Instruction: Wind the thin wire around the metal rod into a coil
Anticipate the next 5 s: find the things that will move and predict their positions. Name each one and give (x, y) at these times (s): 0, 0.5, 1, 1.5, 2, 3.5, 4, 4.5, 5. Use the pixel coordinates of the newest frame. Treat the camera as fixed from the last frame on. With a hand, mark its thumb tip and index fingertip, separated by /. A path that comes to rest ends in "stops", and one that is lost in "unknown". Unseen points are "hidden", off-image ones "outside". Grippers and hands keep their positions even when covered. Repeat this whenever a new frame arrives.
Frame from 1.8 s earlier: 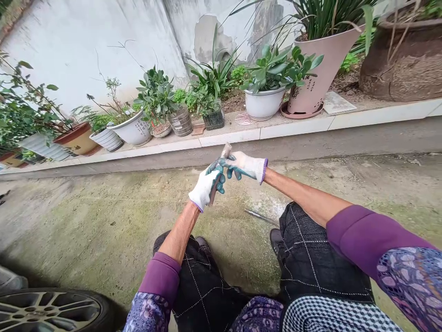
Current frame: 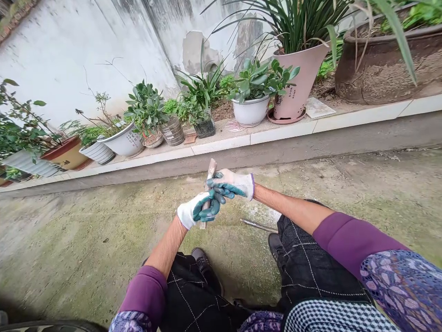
metal rod with a silver wire coil: (208, 194) (199, 192) (207, 204) (213, 216) (196, 196) (207, 190) (218, 208) (207, 199) (195, 187)
left hand: (215, 192)/(225, 202) (202, 195)/(200, 197) (204, 207)/(206, 204) (212, 220)/(214, 221) (199, 198)/(198, 199) (211, 194)/(210, 192) (225, 214)/(225, 209) unknown
right hand: (203, 183)/(213, 188) (214, 193)/(217, 196) (225, 191)/(224, 194) (226, 198)/(225, 200) (219, 207)/(221, 211) (220, 192)/(218, 195) (224, 205)/(225, 208) (226, 198)/(224, 202) (221, 194)/(218, 198)

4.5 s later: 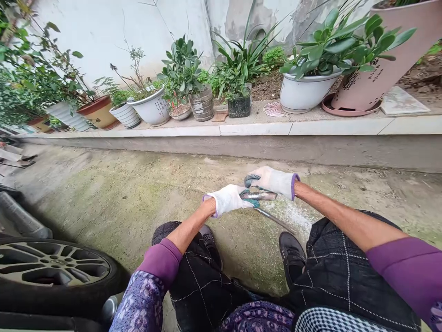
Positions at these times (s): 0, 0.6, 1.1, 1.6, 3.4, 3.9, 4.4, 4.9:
metal rod with a silver wire coil: (231, 180) (221, 166) (242, 187) (229, 173) (238, 188) (231, 174) (243, 185) (221, 162)
slim metal rod with a shiny end: (274, 219) (274, 219) (274, 219) (274, 219) (274, 219) (274, 219) (274, 219) (290, 216)
right hand: (252, 184)/(248, 188) (250, 178)/(245, 182) (255, 175)/(252, 178) (247, 184)/(244, 188) (249, 179)/(253, 182) (250, 188)/(248, 192) (257, 177)/(254, 181) (256, 166)/(253, 167)

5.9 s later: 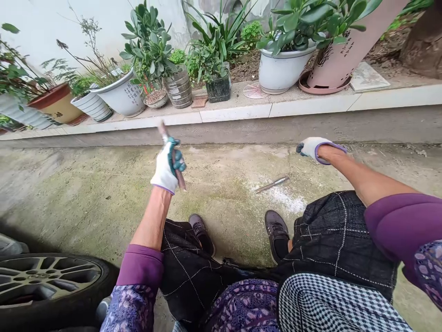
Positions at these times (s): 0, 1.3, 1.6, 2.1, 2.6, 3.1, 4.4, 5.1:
metal rod with a silver wire coil: (173, 156) (212, 160) (220, 159) (221, 160) (224, 157) (217, 160) (223, 176) (222, 173)
left hand: (173, 138)/(177, 143) (222, 149)/(220, 150) (232, 158)/(228, 156) (233, 166)/(231, 158) (238, 161)/(235, 159) (232, 159)/(231, 168) (224, 178)/(222, 176) (226, 178)/(226, 176)

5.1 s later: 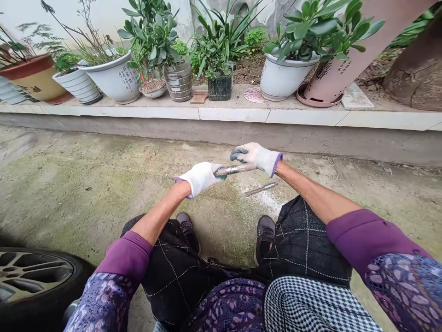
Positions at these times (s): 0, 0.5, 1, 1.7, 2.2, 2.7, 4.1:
metal rod with a silver wire coil: (218, 172) (211, 173) (206, 161) (210, 161) (226, 185) (205, 164) (215, 169)
slim metal rod with a shiny end: (261, 189) (261, 189) (261, 189) (261, 189) (261, 189) (246, 194) (236, 200)
left hand: (222, 177)/(221, 175) (210, 174)/(211, 174) (208, 164)/(207, 164) (212, 168)/(213, 167) (217, 187)/(221, 187) (208, 166)/(208, 168) (216, 177)/(213, 178)
right hand: (235, 159)/(231, 162) (229, 164)/(228, 168) (221, 172)/(219, 177) (223, 173)/(223, 178) (239, 168)/(236, 173) (226, 175)/(226, 178) (224, 161)/(224, 164)

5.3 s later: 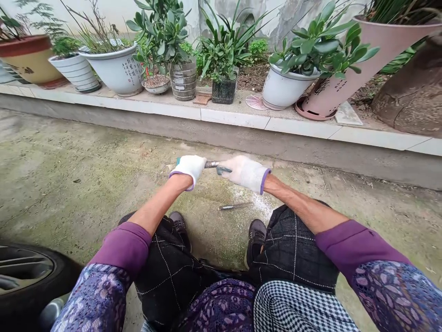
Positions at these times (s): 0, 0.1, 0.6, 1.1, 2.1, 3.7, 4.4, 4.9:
metal rod with a silver wire coil: (203, 165) (210, 173) (203, 153) (219, 169) (210, 159) hidden (212, 145) (216, 145)
slim metal rod with a shiny end: (237, 208) (237, 209) (237, 221) stops
left hand: (209, 173)/(206, 169) (212, 177)/(210, 174) (206, 161)/(205, 160) (219, 173)/(219, 173) (215, 171)/(216, 170) unknown

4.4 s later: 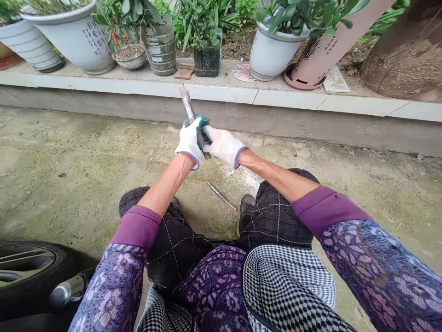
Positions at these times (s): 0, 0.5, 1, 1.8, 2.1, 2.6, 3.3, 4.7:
metal rod with a silver wire coil: (195, 123) (199, 123) (221, 120) (221, 119) (227, 120) (231, 115) (220, 129) (231, 157)
left hand: (202, 116)/(200, 116) (207, 118)/(204, 120) (203, 122)/(203, 121) (215, 114)/(216, 121) (219, 128)/(218, 129) (214, 140)/(221, 137) (214, 120)/(216, 127) (217, 150)/(220, 151)
right hand: (204, 145)/(200, 135) (204, 145)/(204, 134) (223, 135)/(225, 134) (225, 133)/(222, 128) (226, 136)/(227, 134) (228, 129)/(232, 126) (227, 141)/(224, 133) (233, 165)/(230, 172)

